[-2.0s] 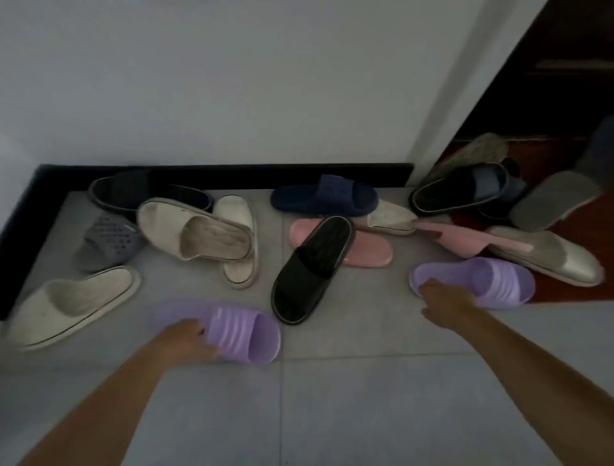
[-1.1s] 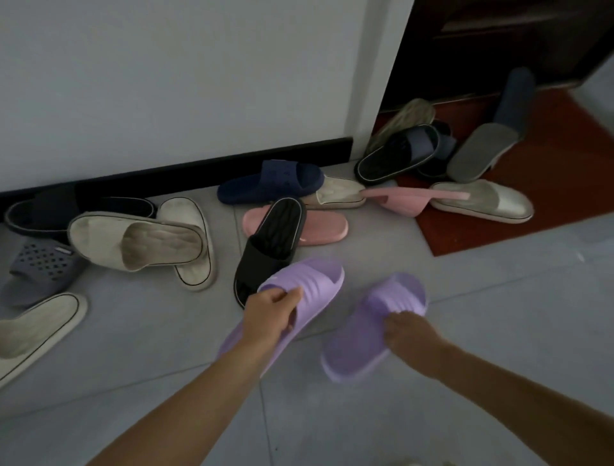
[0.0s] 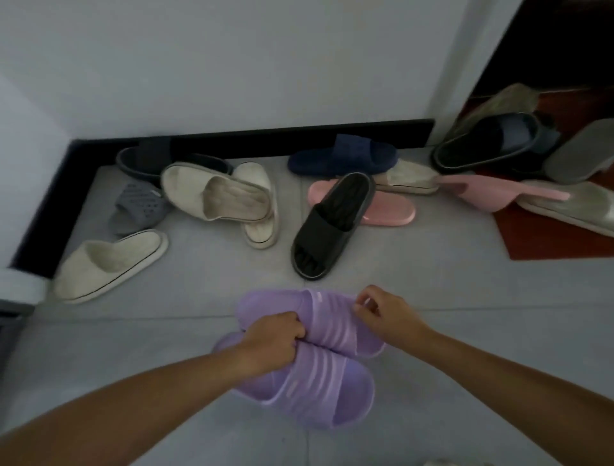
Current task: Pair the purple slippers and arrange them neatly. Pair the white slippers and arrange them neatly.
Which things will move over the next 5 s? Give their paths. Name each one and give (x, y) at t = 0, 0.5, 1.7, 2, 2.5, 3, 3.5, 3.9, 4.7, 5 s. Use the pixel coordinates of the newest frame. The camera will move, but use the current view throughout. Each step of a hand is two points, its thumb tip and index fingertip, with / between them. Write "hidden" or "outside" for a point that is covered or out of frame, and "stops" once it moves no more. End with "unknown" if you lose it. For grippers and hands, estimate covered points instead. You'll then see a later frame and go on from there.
purple slipper: (310, 322) (89, 398) (97, 270) stops
purple slipper: (299, 382) (49, 449) (31, 400) stops
white slipper with black trim: (217, 194) (217, 194) (220, 191) (223, 199) (300, 246) (412, 263) (412, 279) (402, 286) (451, 256) (442, 252)
left hand: (293, 336)/(296, 337) (102, 363)/(109, 355) (214, 192)/(198, 178) (214, 205)/(183, 193) (300, 250)/(288, 197) (415, 255)/(422, 207) (412, 267)/(415, 233) (397, 281)/(392, 243) (467, 239)/(453, 218) (467, 253)/(443, 231)
right hand: (355, 305)/(359, 305) (301, 316)/(296, 307) (325, 221)/(332, 218) (326, 223)/(331, 221) (376, 265)/(380, 249) (524, 251)/(532, 244) (472, 220)/(486, 234) (424, 204)/(426, 195) (502, 156)/(499, 156) (507, 127)/(514, 121)

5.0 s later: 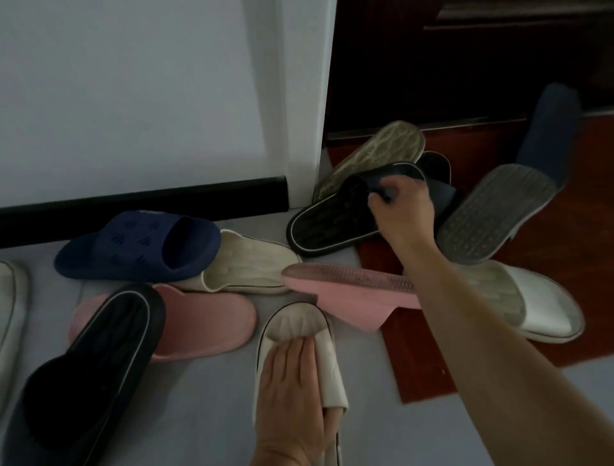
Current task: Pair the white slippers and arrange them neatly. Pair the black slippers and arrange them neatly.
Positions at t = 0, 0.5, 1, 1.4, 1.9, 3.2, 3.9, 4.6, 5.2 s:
white slipper with black trim: (300, 394) (302, 394) (295, 396) (294, 403) outside hidden hidden hidden hidden
white slipper with black trim: (371, 158) (371, 158) (371, 172) (364, 167) (371, 286) outside hidden hidden hidden
black slipper with white trim: (84, 380) (84, 380) (84, 380) (84, 380) (84, 380) (84, 380) (84, 380) (56, 428) outside
black slipper with white trim: (357, 208) (417, 240) (429, 236) stops
left hand: (333, 401)/(305, 349) (331, 400)/(304, 351) (334, 395)/(306, 350) (335, 393)/(307, 348) (332, 394)/(307, 347) outside outside (45, 459)/(69, 394) outside
right hand: (372, 191)/(383, 179) (408, 219)/(454, 205) (362, 205)/(379, 204) (358, 192)/(365, 197) (396, 344)/(393, 327) outside outside (141, 456)/(177, 400) outside/(94, 426)

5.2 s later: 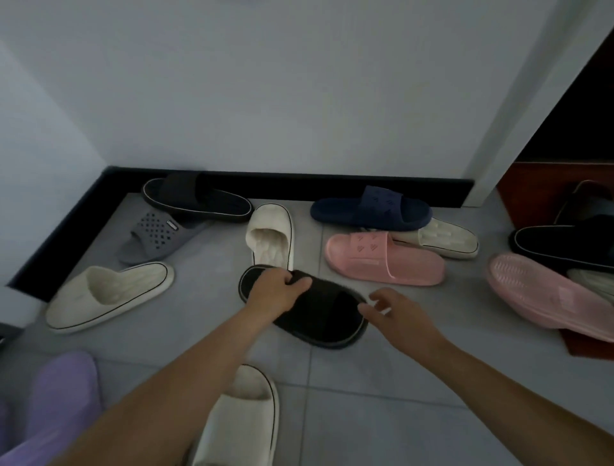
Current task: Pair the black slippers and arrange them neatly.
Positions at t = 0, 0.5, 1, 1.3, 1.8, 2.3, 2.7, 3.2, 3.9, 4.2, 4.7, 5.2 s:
black slipper with white trim: (304, 306) (349, 324) (459, 384) (491, 445) (546, 355) (546, 355) (546, 355) (546, 355) (459, 440) (452, 429) (421, 420) (388, 377)
black slipper with white trim: (566, 248) (566, 248) (566, 248) (566, 248) (566, 248) (584, 248) (570, 189) (364, 392) (495, 386) (505, 419) (507, 420) (515, 393)
left hand: (309, 277)/(293, 292) (344, 294)/(346, 298) (411, 347)/(412, 345) (421, 356)/(417, 345) (490, 358)/(471, 320) (501, 302)/(485, 272) (436, 317)/(420, 288) (320, 318)/(309, 332) (432, 382)/(405, 355) (434, 402)/(415, 356) (413, 391)/(403, 355) (431, 339)/(417, 315)
right hand: (358, 302)/(369, 294) (351, 350)/(370, 297) (474, 355)/(471, 341) (486, 405)/(478, 381) (531, 321)/(538, 305) (588, 252)/outside (606, 207)/outside (409, 389)/(404, 321) (538, 376)/(520, 322) (551, 413)/(524, 351) (543, 409)/(522, 346) (476, 346)/(470, 315)

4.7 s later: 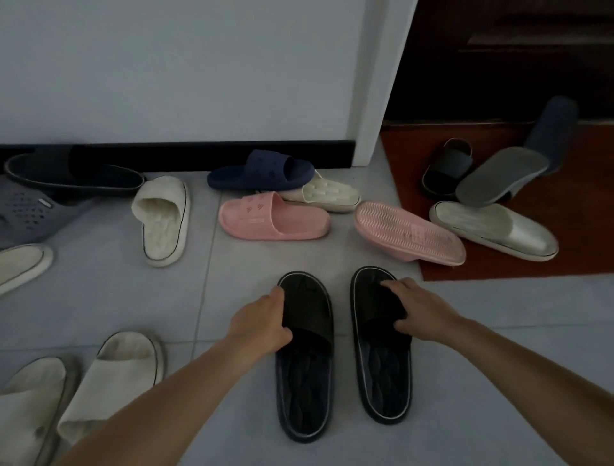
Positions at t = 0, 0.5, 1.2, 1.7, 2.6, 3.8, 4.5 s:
black slipper with white trim: (305, 356) (288, 328) (288, 328) (288, 328) (288, 328) (279, 372) (260, 410)
black slipper with white trim: (382, 344) (392, 326) stops
black slipper with white trim: (447, 168) (447, 168) (447, 168) (451, 158) (276, 248) (210, 382) (191, 418)
left hand: (284, 328)/(280, 299) (288, 277)/(282, 259) (375, 226)/(364, 209) (366, 194)/(352, 181) (274, 236)/(270, 211) (240, 366)/(234, 290) (240, 396)/(257, 326)
right hand: (393, 325)/(383, 278) (330, 279)/(334, 256) (438, 179)/(436, 179) (448, 170)/(442, 172) (295, 189)/(298, 202) (285, 363)/(303, 294) (297, 377)/(304, 317)

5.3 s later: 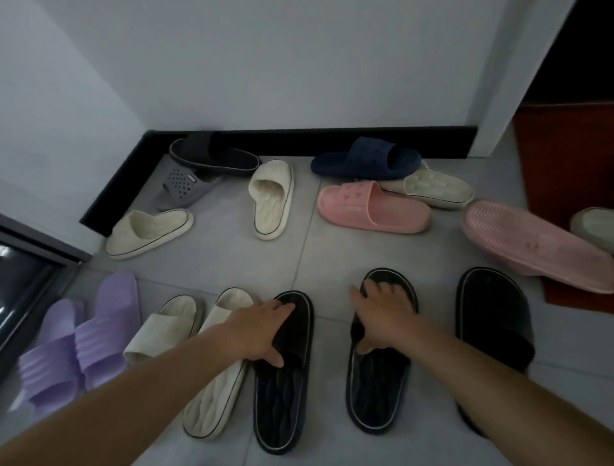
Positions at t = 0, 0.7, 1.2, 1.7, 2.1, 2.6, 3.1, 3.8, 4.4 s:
black slipper with white trim: (382, 351) (396, 346) (399, 342) (399, 342) (399, 342) (399, 342) (399, 342) (440, 367) (452, 370)
black slipper with white trim: (214, 156) (214, 156) (214, 156) (214, 156) (220, 161) (214, 139) (267, 204) (383, 327) (389, 360)
left hand: (284, 360)/(295, 298) (281, 349)/(280, 302) (245, 276)/(246, 250) (188, 190)/(186, 181) (207, 148)/(190, 137) (208, 147)/(180, 113) (233, 203)/(238, 147) (359, 308)/(374, 255) (380, 346)/(394, 288)
right hand: (363, 352)/(353, 283) (369, 306)/(380, 269) (413, 275)/(421, 268) (238, 216)/(239, 193) (238, 209)/(244, 187) (264, 211)/(272, 183) (325, 244)/(340, 215) (454, 346)/(437, 289) (467, 355)/(457, 295)

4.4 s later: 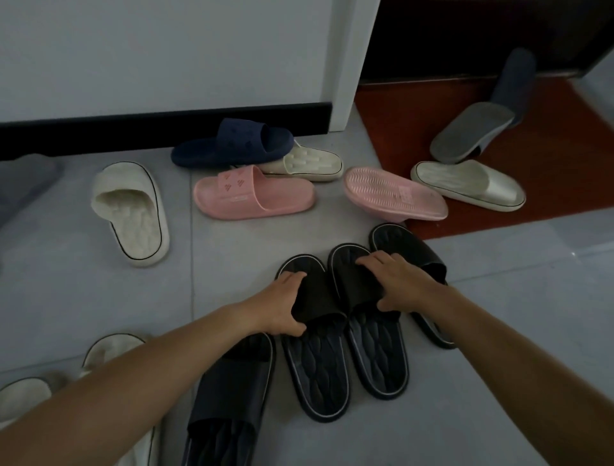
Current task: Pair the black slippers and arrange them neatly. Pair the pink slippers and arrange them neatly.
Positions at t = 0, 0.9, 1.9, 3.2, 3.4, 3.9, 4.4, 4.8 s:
black slipper with white trim: (369, 321) (581, 364) outside hidden hidden hidden hidden hidden
black slipper with white trim: (418, 279) (418, 279) (434, 282) (318, 389) (316, 401) (290, 410) (286, 406) (279, 323)
black slipper with white trim: (230, 405) (230, 405) hidden (232, 430) (236, 420) (220, 426) (218, 422) (221, 327)
black slipper with white trim: (315, 336) (491, 373) (599, 346) hidden hidden hidden hidden hidden
left hand: (308, 328)/(303, 267) (515, 394)/(479, 323) (521, 316)/(492, 251) (227, 428)/(235, 363) (224, 417)/(219, 365) (207, 425)/(211, 368) (228, 402)/(225, 333) (254, 227)/(242, 206)
right hand: (378, 304)/(357, 255) (610, 352)/(540, 289) (588, 338)/(565, 278) (309, 381)/(284, 315) (310, 387)/(287, 329) (275, 410)/(271, 331) (272, 403)/(266, 324) (337, 230)/(348, 197)

